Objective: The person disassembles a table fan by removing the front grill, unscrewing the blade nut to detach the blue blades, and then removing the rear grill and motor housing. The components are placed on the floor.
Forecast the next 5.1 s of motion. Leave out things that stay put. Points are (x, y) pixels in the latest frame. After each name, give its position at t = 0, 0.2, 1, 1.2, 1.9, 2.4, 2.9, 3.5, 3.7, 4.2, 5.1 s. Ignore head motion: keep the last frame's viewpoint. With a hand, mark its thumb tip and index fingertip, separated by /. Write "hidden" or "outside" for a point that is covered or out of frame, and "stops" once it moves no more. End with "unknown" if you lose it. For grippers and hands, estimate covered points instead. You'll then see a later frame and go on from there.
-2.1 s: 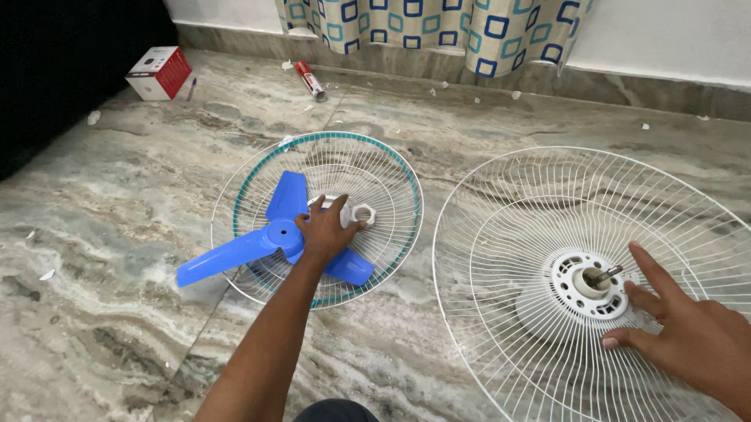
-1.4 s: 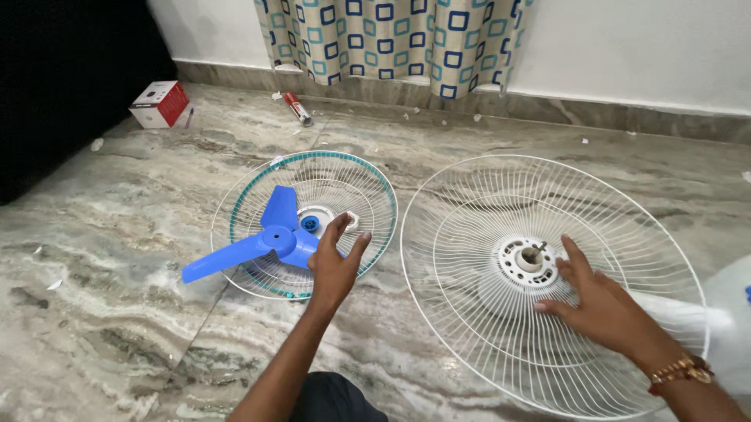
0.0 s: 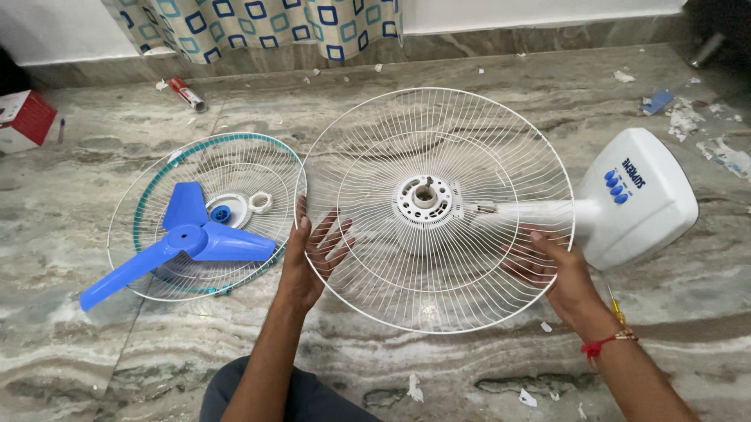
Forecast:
white wire rear fan grill: (432, 205) (429, 201) (428, 196) (428, 190) (426, 185) (493, 133) (528, 127) (587, 106) (655, 89) outside (719, 191)
white fan body with motor and base: (540, 215) (540, 215) (540, 215) (540, 215) (540, 215) (540, 215) (522, 209) (489, 197) (484, 198) (486, 199) (490, 196)
left hand: (303, 220)/(300, 199) (302, 222)/(307, 202) (305, 231)/(302, 205) (299, 232)/(297, 202) (268, 242)/(294, 202) (373, 239)/(365, 208) (439, 214)/(424, 183) (408, 224)/(362, 168) stops
right hand: (534, 235)/(521, 232) (531, 234)/(516, 236) (542, 225)/(523, 224) (549, 220)/(529, 218) (546, 241)/(547, 198) (642, 225)/(640, 176) (675, 231)/(680, 179) (739, 229)/(728, 179) outside outside (734, 286)/(729, 274)

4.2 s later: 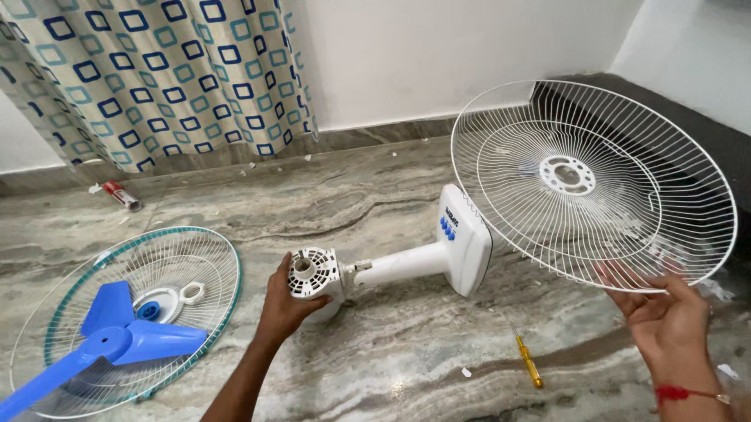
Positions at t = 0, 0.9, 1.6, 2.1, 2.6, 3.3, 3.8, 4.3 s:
white wire rear fan grill: (575, 179) (583, 235) (570, 260) (571, 261) (573, 261) (573, 257) (575, 267) (544, 264)
left hand: (330, 300)/(287, 252) (331, 299)/(287, 252) (329, 300)/(285, 251) (329, 302)/(288, 252) (327, 283)/(290, 250) (326, 298)/(286, 252) (326, 296)/(291, 248) (324, 305)/(281, 253)
right hand: (654, 275)/(650, 278) (613, 312)/(609, 303) (609, 318)/(603, 314) (606, 304)/(651, 307) (530, 321)/(528, 306) (530, 315)/(527, 309) (520, 321)/(522, 315) (519, 268)/(525, 250)

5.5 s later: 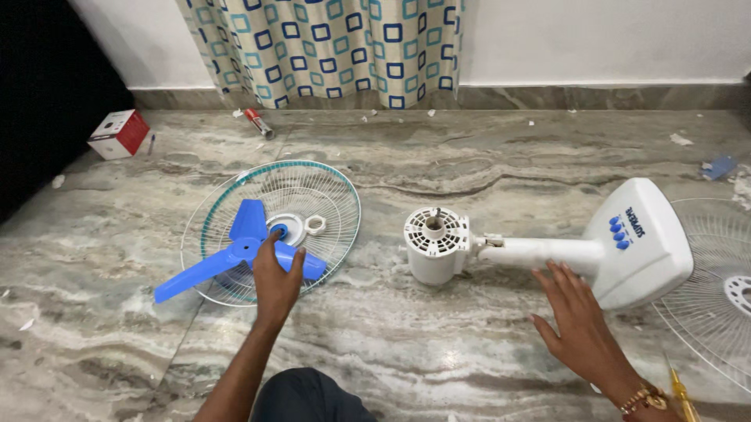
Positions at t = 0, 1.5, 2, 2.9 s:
blue three-blade fan propeller: (245, 249) (248, 221) (383, 194) (637, 167)
left hand: (302, 251)/(279, 232) (263, 239)/(262, 238) (390, 228)/(394, 225) (466, 243)/(460, 220)
right hand: (533, 316)/(539, 268) (521, 317)/(528, 274) (529, 300)/(520, 268) (674, 279)/(661, 261)

